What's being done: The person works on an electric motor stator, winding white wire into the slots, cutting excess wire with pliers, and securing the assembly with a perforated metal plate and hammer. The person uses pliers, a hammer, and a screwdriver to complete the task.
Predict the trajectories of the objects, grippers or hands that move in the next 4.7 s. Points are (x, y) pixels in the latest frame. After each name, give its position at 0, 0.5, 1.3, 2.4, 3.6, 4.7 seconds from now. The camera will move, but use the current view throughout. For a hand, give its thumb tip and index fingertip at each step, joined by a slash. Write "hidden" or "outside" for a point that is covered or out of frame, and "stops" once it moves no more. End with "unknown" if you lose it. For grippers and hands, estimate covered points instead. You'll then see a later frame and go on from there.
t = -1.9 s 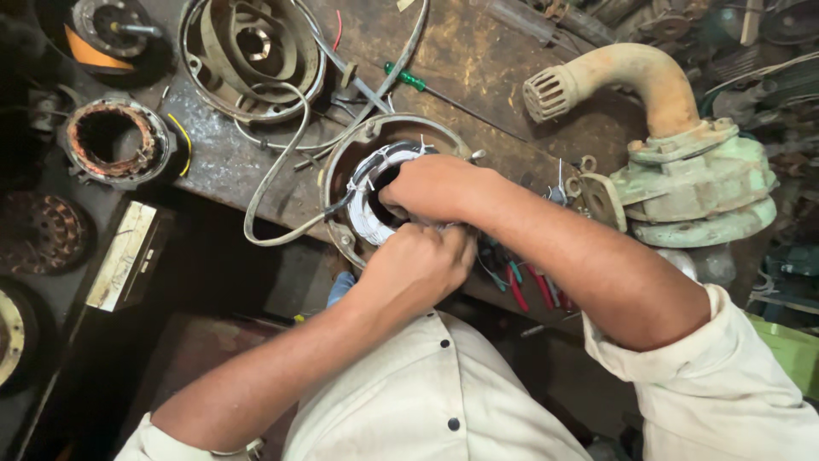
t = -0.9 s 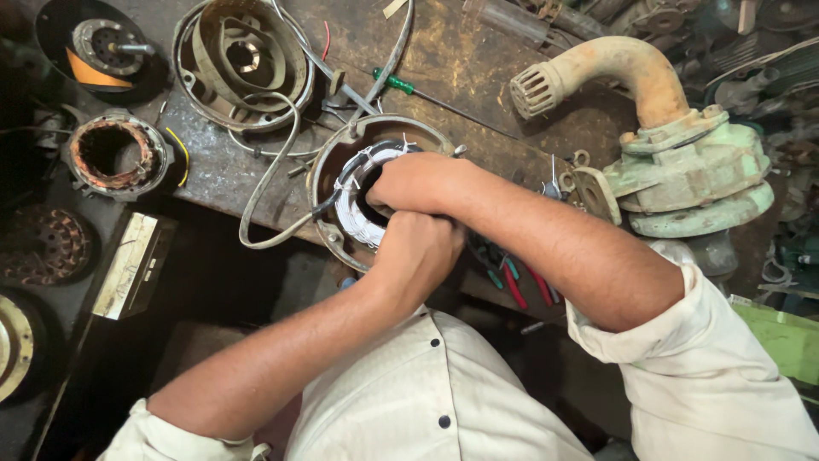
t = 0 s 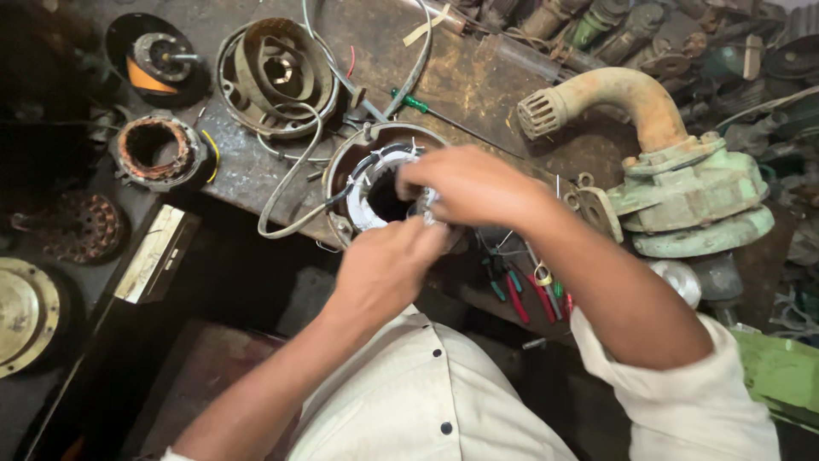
motor stator with white windings in metal housing: (394, 193) (394, 193) (394, 193) (409, 216) stops
length of white tying string: (429, 207) (404, 277) (410, 353) (419, 259) (419, 268) (428, 288)
left hand: (423, 252)/(432, 236) (394, 299)/(401, 300) (434, 262)/(437, 258) (381, 288)/(390, 283) (387, 282)/(398, 273) (401, 288)/(401, 276)
right hand: (438, 206)/(411, 192) (434, 373)/(431, 354) outside (451, 209)/(445, 186) (421, 218)/(417, 213) (429, 225)/(427, 226)

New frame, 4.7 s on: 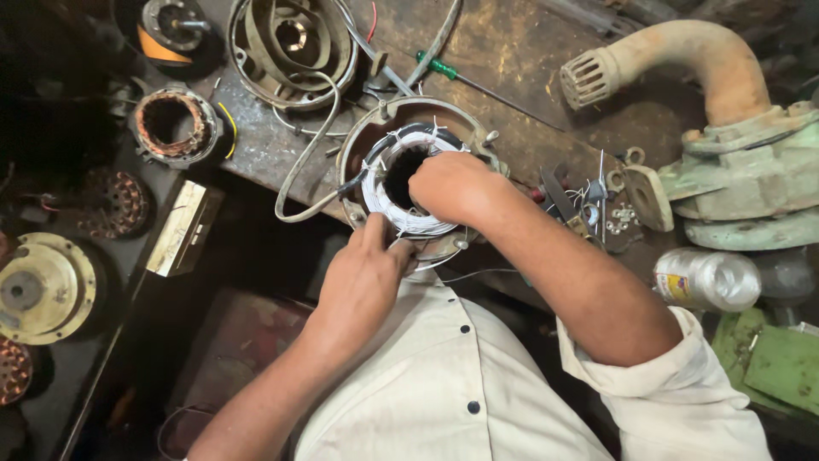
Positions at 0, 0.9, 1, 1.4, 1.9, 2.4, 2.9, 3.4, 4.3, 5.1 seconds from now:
motor stator with white windings in metal housing: (417, 183) (425, 197) (425, 197) (425, 197) (427, 207) (421, 205) (426, 191) stops
length of white tying string: (433, 262) (449, 271) (453, 290) (449, 346) (452, 336) (454, 310) (452, 282) (445, 272) (433, 258) (429, 246)
left hand: (404, 262)/(405, 250) (445, 278)/(443, 272) (448, 279)/(444, 270) (393, 231)/(395, 227) (442, 216)/(411, 234) (410, 198)/(401, 216) (424, 288)/(433, 303) (442, 360)/(434, 341) (407, 280)/(402, 267) (378, 254)/(355, 276)
right hand: (440, 196)/(438, 197) (447, 309)/(446, 311) (463, 315)/(444, 313) (460, 454)/(453, 446) (456, 418)/(450, 418) (472, 394)/(466, 394) (477, 364)/(472, 382) (436, 306)/(428, 279) (490, 248)/(487, 254) (524, 222)/(526, 230)

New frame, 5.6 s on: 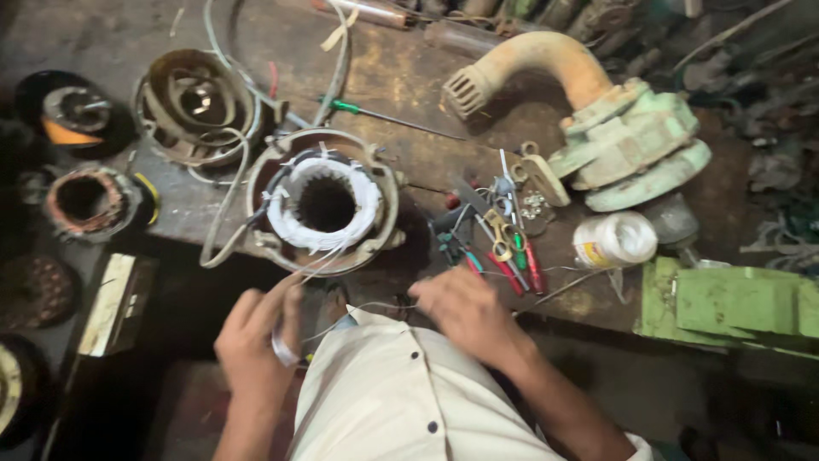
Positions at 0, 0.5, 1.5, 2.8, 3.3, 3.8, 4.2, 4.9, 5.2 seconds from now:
brass-handled scissors: (493, 219) (504, 222) (403, 211) (394, 196) (390, 199) (396, 200) (479, 204) (502, 225) (502, 225)
length of white tying string: (305, 279) (336, 286) (310, 265) (323, 257) (324, 270) (327, 276) (343, 296) (430, 294) (412, 329)
left hand: (295, 288)/(292, 272) (324, 314)/(328, 313) (320, 244)/(332, 230) (334, 236)/(342, 227) (337, 248)/(347, 233) (343, 251)/(351, 237) (325, 320)/(310, 294) (414, 321)/(414, 318) (376, 305)/(378, 298)
right hand: (428, 304)/(421, 295) (505, 246)/(518, 242) (425, 244)/(434, 212) (427, 205)/(418, 187) (419, 213)/(413, 192) (421, 209)/(419, 194) (471, 229)/(487, 228) (422, 300)/(402, 281) (460, 253)/(442, 255)

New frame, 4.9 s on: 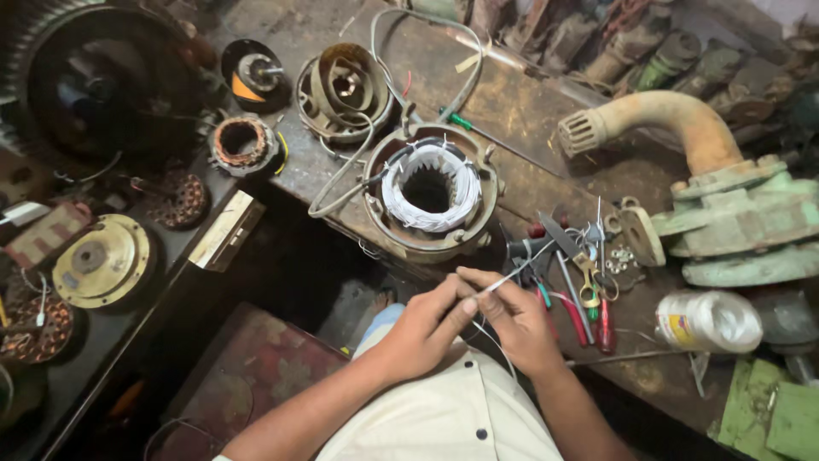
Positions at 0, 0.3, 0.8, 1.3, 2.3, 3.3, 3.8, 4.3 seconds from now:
length of white tying string: (493, 287) (468, 312) (427, 271) (495, 321) (394, 234) (399, 194) hidden hidden
left hand: (473, 303)/(472, 304) (442, 278)/(444, 276) (423, 265)/(423, 257) (385, 211)/(408, 182) (375, 235)/(367, 211) (373, 234)/(370, 214) (387, 231)/(385, 231) (369, 189)/(372, 206)
right hand: (484, 291)/(467, 271) (535, 255)/(517, 253) (439, 284)/(432, 282) (488, 276)/(491, 270) (413, 202)/(413, 203) (422, 185)/(419, 183) (413, 193)/(420, 186) (430, 234)/(434, 220)

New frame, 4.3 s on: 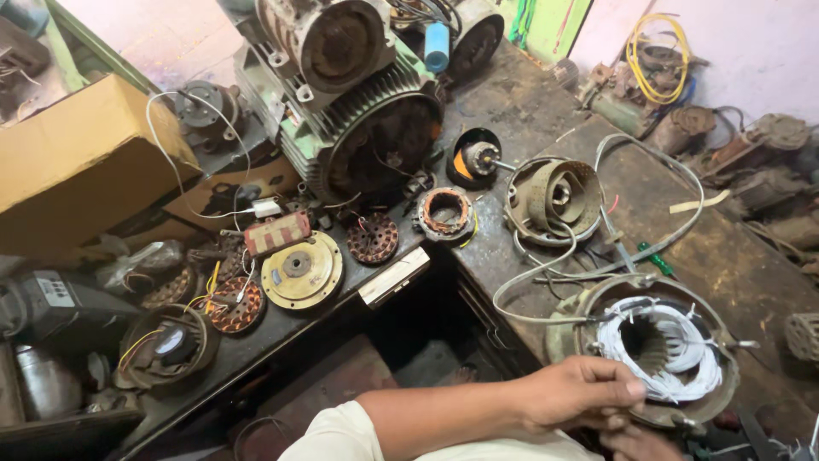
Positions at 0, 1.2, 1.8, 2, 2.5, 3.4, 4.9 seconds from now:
motor stator with white windings in metal housing: (650, 350) (650, 350) (650, 350) (650, 350) (650, 350) (650, 350) (627, 358)
length of white tying string: hidden (646, 411) (619, 423) (616, 424) (622, 424) (629, 429) (622, 438)
left hand: (639, 389)/(633, 406) (607, 398)/(588, 394) (603, 404)/(596, 397) (605, 405)/(600, 395) (604, 409)/(596, 396) (618, 405)/(611, 395) (651, 313)/(665, 311)
right hand: (648, 440)/(659, 428) (709, 394)/(712, 384) (661, 390)/(662, 385) (654, 395)/(651, 388) (673, 386)/(672, 384) (657, 391)/(669, 375) outside

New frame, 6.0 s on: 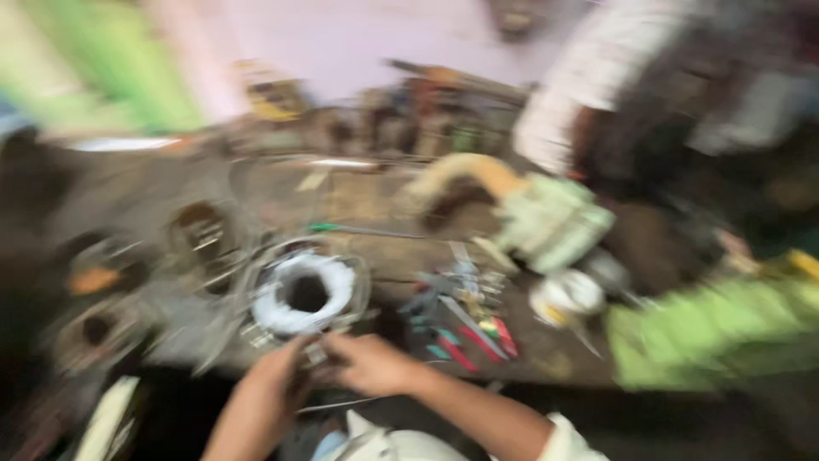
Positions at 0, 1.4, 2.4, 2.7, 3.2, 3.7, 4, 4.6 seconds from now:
brass-handled scissors: (471, 307) (471, 307) (471, 307) (451, 318) (344, 398) (341, 381) (327, 368) (347, 381)
length of white tying string: (315, 356) (290, 366) (318, 354) (273, 365) (251, 380) (266, 380) (280, 386) (310, 417)
right hand: (329, 375)/(320, 352) (297, 337)/(289, 333) (487, 342)/(488, 331) (456, 344)/(469, 340) (352, 432)/(376, 410) (344, 414)/(370, 399) (333, 394)/(354, 384) (353, 399)/(370, 393)

